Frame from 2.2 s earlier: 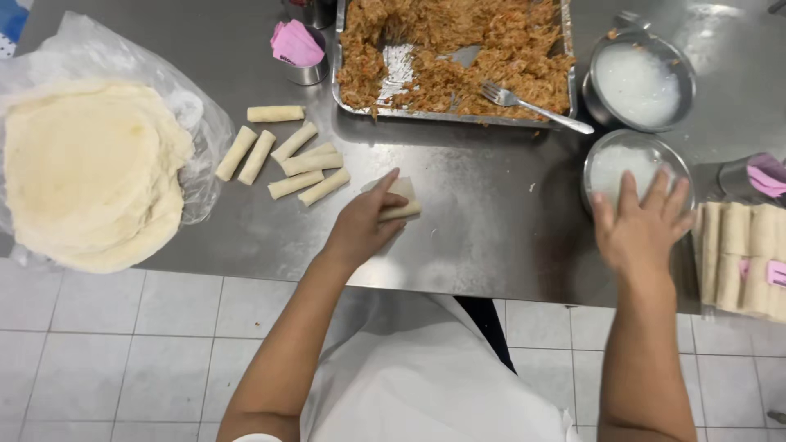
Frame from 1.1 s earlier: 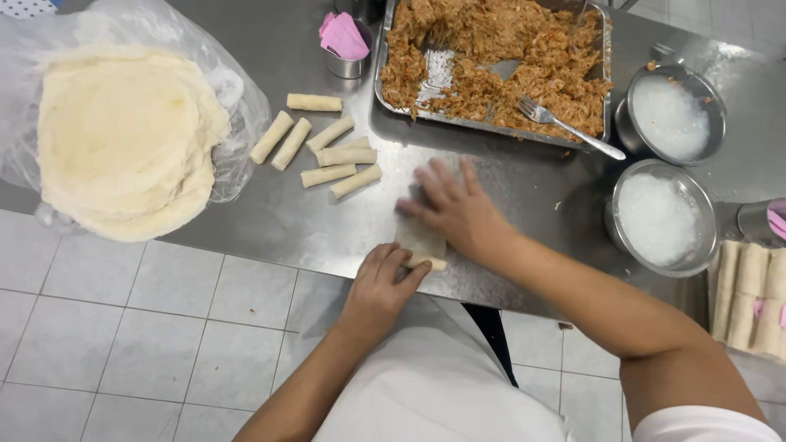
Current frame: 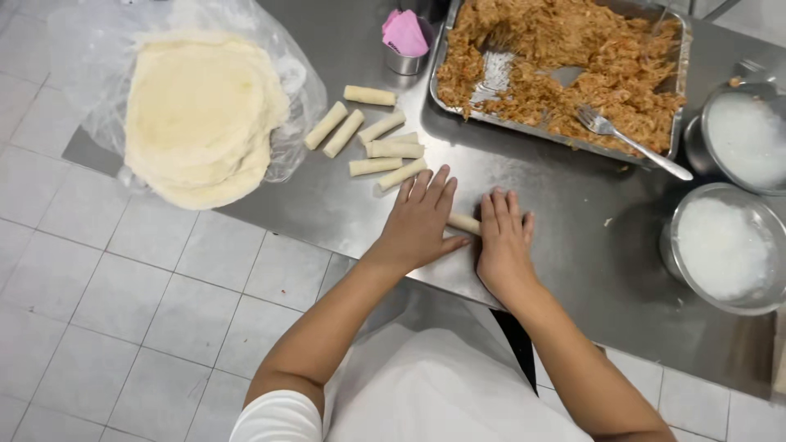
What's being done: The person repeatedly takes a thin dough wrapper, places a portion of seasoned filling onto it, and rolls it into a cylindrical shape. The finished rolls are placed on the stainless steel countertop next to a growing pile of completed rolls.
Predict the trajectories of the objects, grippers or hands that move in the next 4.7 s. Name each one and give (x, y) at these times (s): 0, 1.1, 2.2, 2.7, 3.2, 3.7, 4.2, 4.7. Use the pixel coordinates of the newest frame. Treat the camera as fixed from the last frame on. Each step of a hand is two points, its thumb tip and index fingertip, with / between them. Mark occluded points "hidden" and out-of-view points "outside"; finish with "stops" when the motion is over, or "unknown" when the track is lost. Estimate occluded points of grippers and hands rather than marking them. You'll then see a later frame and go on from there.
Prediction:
spring roll: (458, 222) (336, 89) stops
small stack of dough wrappers: (203, 117) (201, 104) (181, 92) (97, 117) outside (489, 238) (528, 248) (565, 287)
left hand: (468, 241)/(453, 181) (250, 120)/(223, 99) (124, 97)/(139, 103) (83, 135)/(95, 112) outside (422, 201)/(414, 175) (501, 270)/(501, 260) (548, 243)/(550, 240)
right hand: (480, 236)/(485, 197) (499, 275)/(517, 239) (491, 276)/(501, 243) (490, 275)/(498, 245) (491, 275)/(495, 247) (563, 249)/(505, 234) (676, 281)/(609, 265) (600, 317)/(605, 290)

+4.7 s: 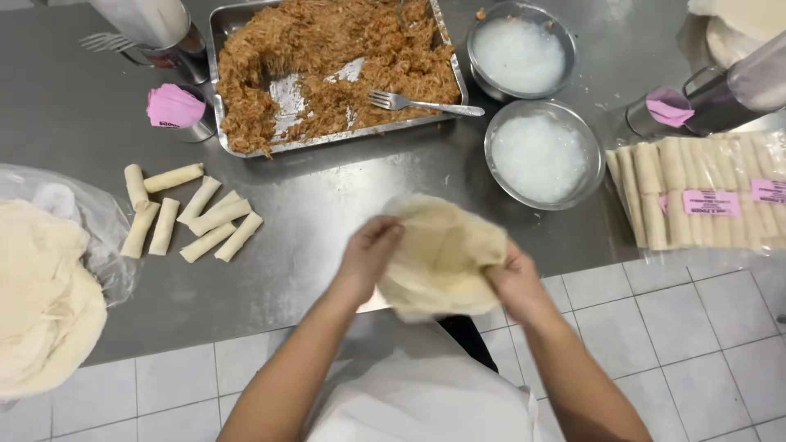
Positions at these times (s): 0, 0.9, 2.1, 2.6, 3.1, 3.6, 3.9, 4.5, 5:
small stack of dough wrappers: (442, 255) (499, 242) stops
dough wrapper / spring roll: hidden (341, 258) (389, 252) (409, 277) (365, 279) (321, 273) (369, 297) (347, 265) (346, 266)
left hand: (399, 229)/(404, 223) (378, 307)/(381, 304) (403, 277)/(409, 271) (382, 257)/(385, 248) (285, 260)/(292, 260) (332, 290)/(338, 275) (305, 286)/(318, 264) (355, 329)/(350, 307) (338, 308)/(347, 318)
right hand: (478, 267)/(474, 240) (402, 337)/(389, 318) (450, 270)/(444, 253) (457, 246)/(455, 253) (529, 228)/(526, 228) (495, 266)/(527, 209) (369, 263)/(364, 252) (423, 248)/(388, 236) (412, 154)/(412, 131)

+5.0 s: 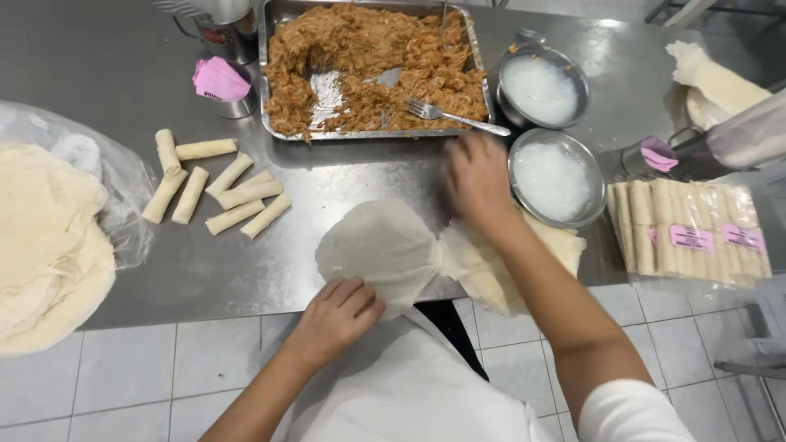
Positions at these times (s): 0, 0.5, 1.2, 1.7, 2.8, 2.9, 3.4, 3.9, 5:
dough wrapper / spring roll: (378, 255) (369, 262) (356, 256) (369, 265) (368, 259) (377, 245) (369, 247) (368, 245) (371, 231)
metal fork: (454, 118) (424, 108) (428, 242) (457, 117) (453, 124) stops
left hand: (364, 296)/(375, 304) (374, 314)/(384, 296) (383, 289)/(381, 284) (387, 322)/(384, 317) (386, 282)/(387, 276) (395, 251)/(384, 230) (381, 279)/(380, 263) (344, 272)/(345, 265) (370, 242)/(369, 238)
right hand: (446, 164)/(451, 142) (439, 117)/(434, 113) (433, 249)/(417, 248) (454, 135)/(444, 120) (418, 319)/(420, 275) (431, 267)/(428, 242) (388, 281)/(384, 271) (397, 264)/(381, 256) (383, 258)/(374, 244)

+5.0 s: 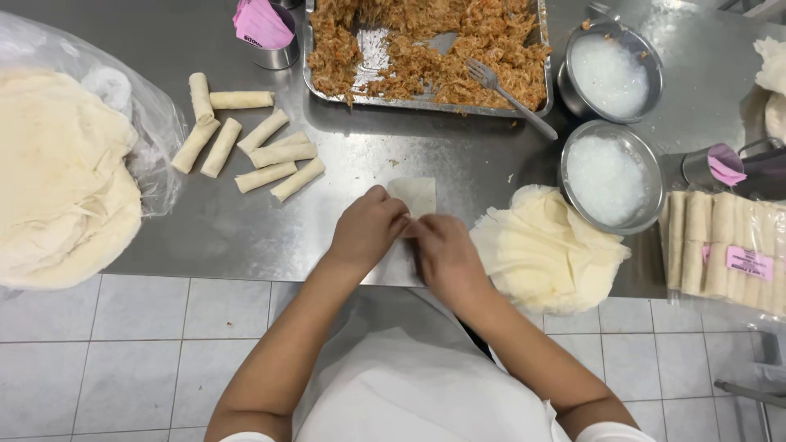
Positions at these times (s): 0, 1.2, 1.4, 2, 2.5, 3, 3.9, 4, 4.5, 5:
dough wrapper / spring roll: (409, 209) (403, 246) (398, 245) (393, 260) (390, 254) (414, 231) (286, 175) stops
dough wrapper / spring roll: hidden hidden hidden hidden hidden hidden (501, 239) (468, 249) (387, 249) (389, 239)
left hand: (402, 219)/(402, 214) (379, 275)/(403, 266) (389, 270)/(406, 261) (384, 266)/(397, 261) (380, 278)/(381, 257) (415, 256)/(409, 195) (455, 316)/(463, 256) (458, 302)/(445, 249) (363, 208)/(367, 198) (395, 309)/(391, 294)
right hand: (416, 238)/(407, 222) (491, 248)/(471, 201) (446, 252)/(406, 228) (398, 252)/(369, 229) (438, 277)/(412, 246) (430, 241)/(433, 202) (495, 280)/(493, 267) (449, 290)/(449, 267) (419, 240)/(421, 218) (445, 256)/(442, 268)

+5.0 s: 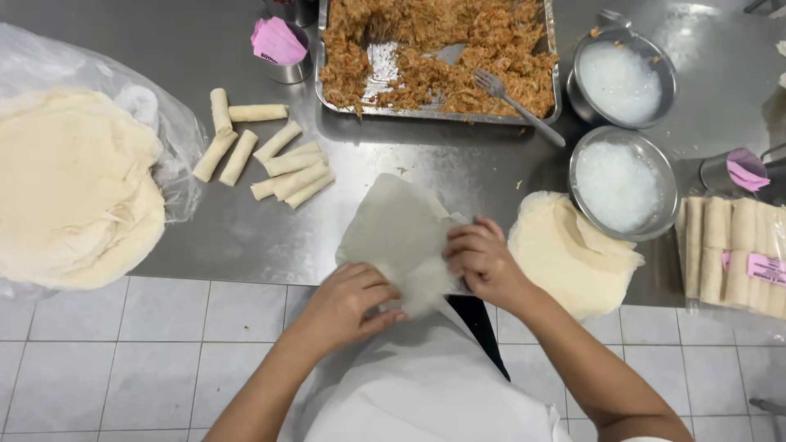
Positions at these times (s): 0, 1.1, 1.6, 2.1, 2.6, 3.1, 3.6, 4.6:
dough wrapper / spring roll: (399, 243) (405, 246) (399, 234) (410, 226) (398, 229) (400, 226) (393, 226) (387, 214)
metal fork: (517, 107) (474, 101) (485, 244) (518, 114) stops
left hand: (405, 311)/(400, 296) (403, 293)/(414, 293) (403, 266)/(402, 264) (394, 224)/(394, 213) (398, 263)/(394, 253) (381, 255)/(383, 249) (397, 263)/(403, 252) (383, 224)/(382, 221)
right hand: (455, 260)/(452, 272) (487, 105)/(476, 98) (482, 255)/(461, 253) (459, 164)/(447, 151) (409, 259)/(403, 251) (436, 243)/(420, 230) (422, 256)/(399, 244) (409, 232)/(393, 204)

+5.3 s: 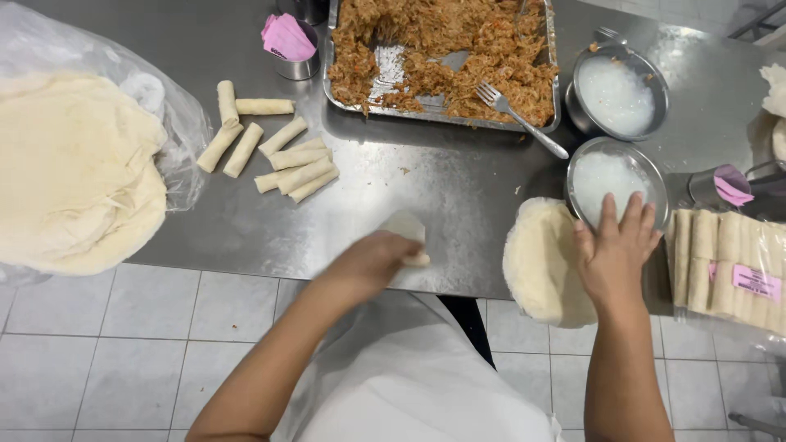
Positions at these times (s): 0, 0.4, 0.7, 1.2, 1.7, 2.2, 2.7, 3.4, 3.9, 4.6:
small stack of dough wrappers: (562, 262) (562, 262) (562, 262) (562, 262) (562, 262) (562, 262) (562, 262) (538, 247) (401, 228) (409, 244)
dough wrapper / spring roll: (405, 246) (404, 251) (403, 261) (405, 256) (401, 249) (395, 230) (403, 213) (260, 134) stops
left hand: (402, 257)/(421, 251) (401, 267)/(413, 256) (388, 268)/(402, 258) (383, 263)/(394, 241) (385, 242)/(381, 245) (379, 211)/(377, 216) (440, 260)/(427, 213) (435, 261)/(435, 253) (449, 240)/(442, 232) (447, 270)/(446, 256)
right hand: (580, 223)/(610, 194) (441, 251)/(408, 227) (408, 244)/(373, 225) (416, 225)/(399, 210) (412, 248)/(402, 240) (422, 239)/(406, 207) (453, 281)/(454, 247) (541, 273)/(542, 272) (445, 256)/(460, 219) (457, 264)/(456, 243)

